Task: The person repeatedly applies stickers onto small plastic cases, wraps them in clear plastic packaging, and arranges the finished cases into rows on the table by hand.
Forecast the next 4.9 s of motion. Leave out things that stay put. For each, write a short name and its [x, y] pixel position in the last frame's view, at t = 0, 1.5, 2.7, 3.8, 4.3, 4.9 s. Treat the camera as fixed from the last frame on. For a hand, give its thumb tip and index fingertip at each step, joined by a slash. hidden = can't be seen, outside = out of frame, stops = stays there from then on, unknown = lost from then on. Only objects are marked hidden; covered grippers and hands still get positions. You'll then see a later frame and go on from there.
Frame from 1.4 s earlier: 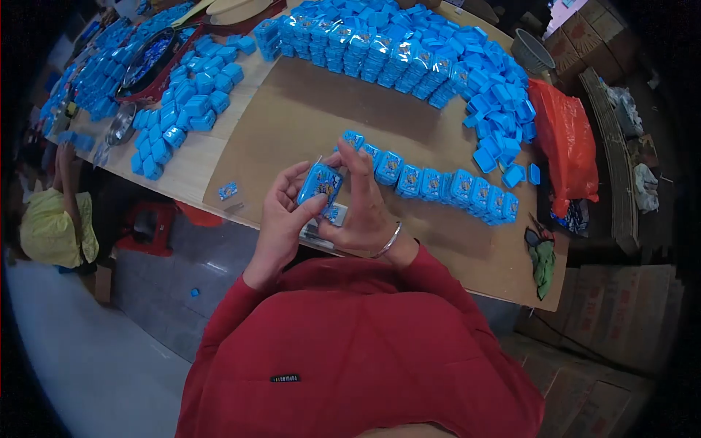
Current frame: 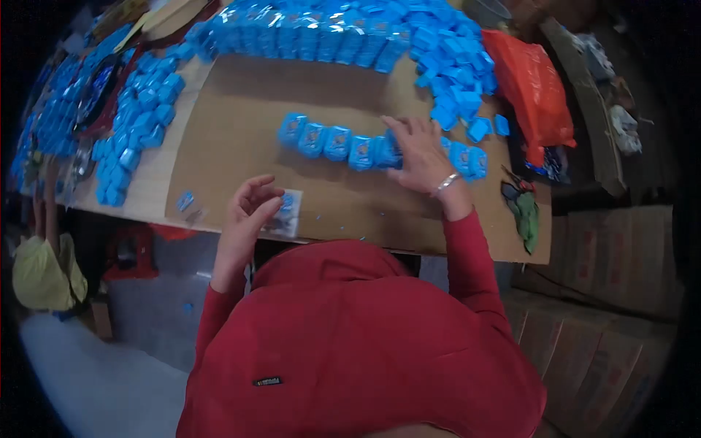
clear printed plastic sleeve: [187, 205] [249, 168] hidden [269, 174] stops
left hand: [275, 198]/[271, 175] [249, 183]/[248, 190] [223, 177]/[227, 186] [228, 178]/[226, 186] stops
right hand: [398, 166]/[393, 118] [258, 170]/[258, 166] unknown

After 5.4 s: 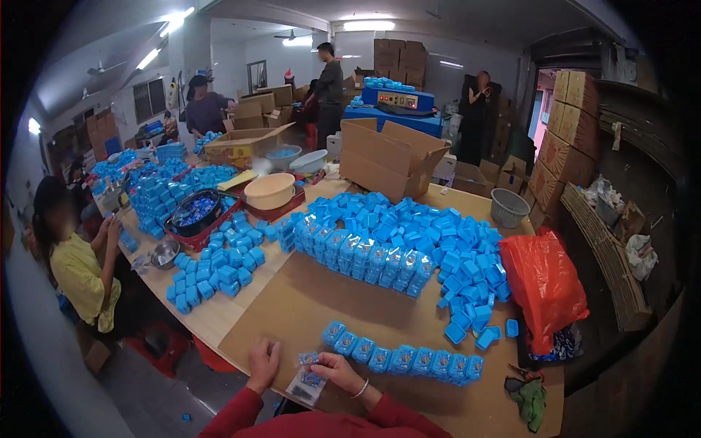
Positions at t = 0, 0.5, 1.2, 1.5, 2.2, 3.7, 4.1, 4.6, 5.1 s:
clear printed plastic sleeve: [309, 359] [308, 360] [303, 366] [303, 366] [380, 324] [505, 189] [420, 284] [388, 316] [386, 318]
left hand: [277, 346]/[272, 351] [279, 344]/[275, 347] [279, 342]/[274, 347] [267, 297]/[266, 294] [152, 192]/[143, 135] [210, 285]/[198, 255] [238, 327]/[224, 293] [267, 284]/[263, 267] [259, 259]/[256, 246]
right hand: [314, 368]/[308, 365] [314, 369]/[307, 367] [311, 375]/[305, 372] [311, 375]/[305, 372] [389, 343]/[393, 316] [486, 261]/[512, 208] [422, 298]/[429, 286] [390, 325]/[389, 318] [387, 325]/[386, 323]

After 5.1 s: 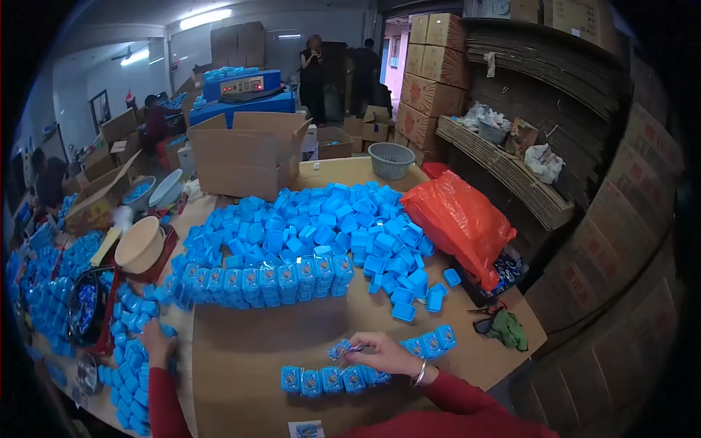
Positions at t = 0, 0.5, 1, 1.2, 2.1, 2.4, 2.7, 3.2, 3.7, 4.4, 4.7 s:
clear printed plastic sleeve: [343, 350] [380, 252] [243, 90] [168, 140] [326, 399] [323, 391] [332, 357] [345, 374] [351, 380] [336, 393] [330, 391]
blue plastic case: [165, 331] [214, 382] [215, 382] [215, 382] [223, 392] [249, 411] [299, 398] [306, 392] [317, 400] stops
left hand: [169, 337]/[158, 324] [224, 398]/[204, 389] [219, 389]/[200, 379] [220, 386]/[202, 376] [233, 392]/[214, 379] [250, 411]/[235, 394] [292, 405]/[283, 385] [304, 403]/[289, 385] [323, 418]/[299, 398] [332, 426]/[306, 407] [323, 419]/[300, 401]
right hand: [349, 358]/[345, 355] [389, 266]/[389, 261] [249, 106]/[255, 102] [178, 154]/[185, 145] [343, 412]/[340, 407] [332, 403]/[333, 395] [339, 377]/[340, 368] [354, 395]/[345, 383] [359, 401]/[348, 389] [354, 407]/[353, 396] [339, 422]/[340, 367]

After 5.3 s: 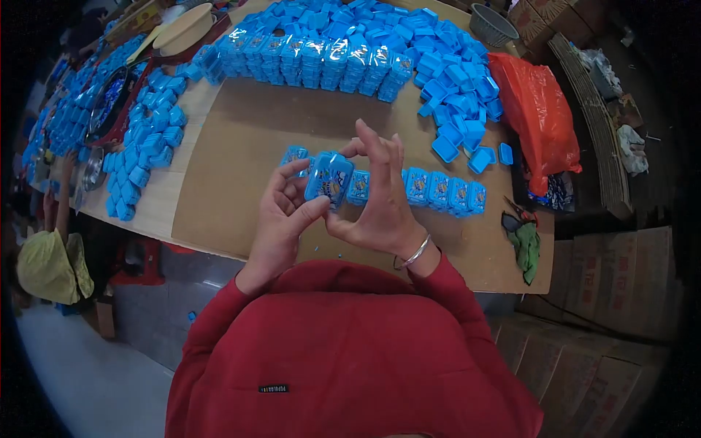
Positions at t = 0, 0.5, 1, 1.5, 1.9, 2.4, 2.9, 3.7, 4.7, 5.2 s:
clear printed plastic sleeve: [330, 181] [328, 181] [360, 185] [354, 186] stops
blue plastic case: [330, 181] [328, 181] [360, 185] [354, 186] stops
stack of clear printed sleeves: [284, 240] [284, 240] [284, 240] [284, 240] [278, 249] [228, 218] [236, 212] [218, 212] [224, 216] [224, 216]
clear printed plastic sleeve: hidden hidden hidden hidden hidden hidden hidden [218, 227] [271, 248] [250, 255]
left hand: [325, 198]/[307, 160] [322, 190]/[311, 157] [311, 191]/[310, 171] [220, 215]/[208, 203] [269, 246]/[259, 229] [223, 216]/[205, 199] [229, 216]/[204, 192] [209, 219]/[207, 225] [251, 290]/[243, 271] [240, 305]/[230, 290]
right hand: [332, 208]/[360, 122] [327, 212]/[345, 127] [364, 202]/[355, 152] [285, 233]/[282, 214] [276, 236]/[273, 229] [226, 200]/[226, 194] [233, 194]/[229, 180] [222, 211]/[224, 207] [286, 245]/[291, 242] [260, 248]/[263, 243]

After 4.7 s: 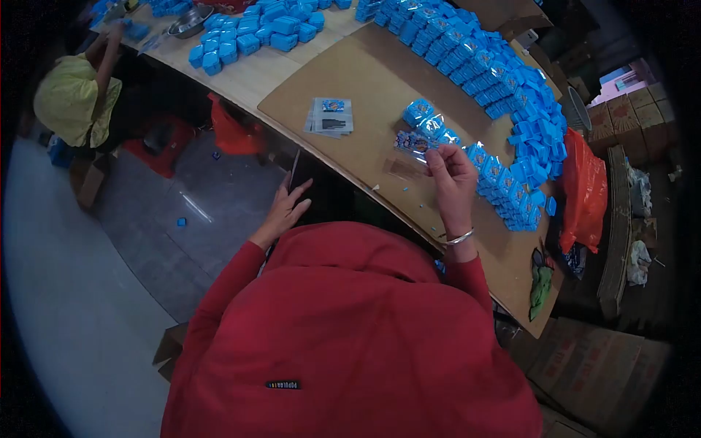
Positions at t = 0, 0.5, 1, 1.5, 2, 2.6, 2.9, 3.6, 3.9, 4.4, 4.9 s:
clear printed plastic sleeve: [410, 150] [393, 147] [400, 159] [407, 145] [366, 88] [357, 69] [352, 80] [388, 59] [391, 57] [382, 61] [382, 61]
clear printed plastic sleeve: hidden hidden [373, 152] [296, 107] stops
blue plastic case: hidden hidden hidden hidden hidden hidden outside [352, 51] [350, 56] [346, 68] [358, 70]
left hand: [307, 202]/[309, 180] [286, 211]/[282, 192] [360, 158]/[352, 165] [292, 103]/[282, 108] [344, 97]/[336, 97] [329, 5]/outside outside [362, 81]/[362, 72] [345, 59]/[340, 53] [336, 71]/[331, 68] [348, 77]/[342, 70]
right hand: [430, 153]/[432, 154] [406, 142]/[407, 141] [394, 151]/[393, 151] [401, 140]/[400, 142] [369, 97]/[370, 99] [360, 101]/[366, 95] [356, 114]/[361, 110] [384, 85]/[383, 84] [385, 85]/[381, 83] [375, 90]/[377, 84] [384, 82]/[382, 82]

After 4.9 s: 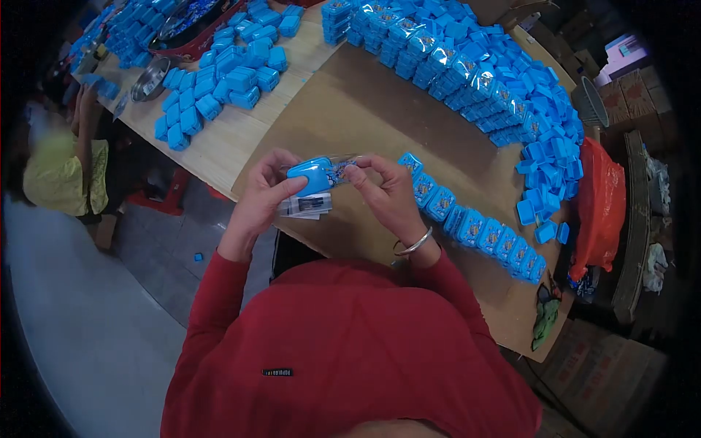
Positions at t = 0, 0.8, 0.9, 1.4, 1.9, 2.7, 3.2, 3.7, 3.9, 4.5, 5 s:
clear printed plastic sleeve: [332, 173] [336, 190] [343, 188] [383, 199] [470, 225] [436, 209] stops
clear printed plastic sleeve: [266, 184] [266, 184] [266, 184] [266, 184] [266, 184] [257, 183] [289, 169] [308, 154] [320, 154] [303, 165] [313, 168]
blue plastic case: [310, 177] [333, 190] [341, 187] [380, 197] [468, 223] [436, 209] stops
blue plastic case: [241, 79] [241, 79] [241, 79] [241, 79] [241, 79] [241, 79] [241, 79] [241, 79] [261, 97] [270, 156] [270, 156]
left hand: [303, 179]/[297, 164] [335, 183]/[327, 146] [343, 179]/[333, 145] [371, 198]/[359, 159] [386, 204]/[382, 171] [247, 182]/[242, 177] [281, 166]/[274, 176] [254, 87]/[238, 72] [275, 109]/[252, 85] [290, 176]/[292, 177] [290, 175]/[296, 180]
right hand: [349, 173]/[348, 169] [321, 213]/[356, 136] [333, 210]/[370, 135] [359, 216]/[411, 138] [450, 231]/[468, 182] [286, 176]/[293, 160] [293, 162]/[297, 163] [324, 152]/[330, 143] [338, 158]/[345, 153] [320, 174]/[322, 161] [326, 179]/[330, 171]

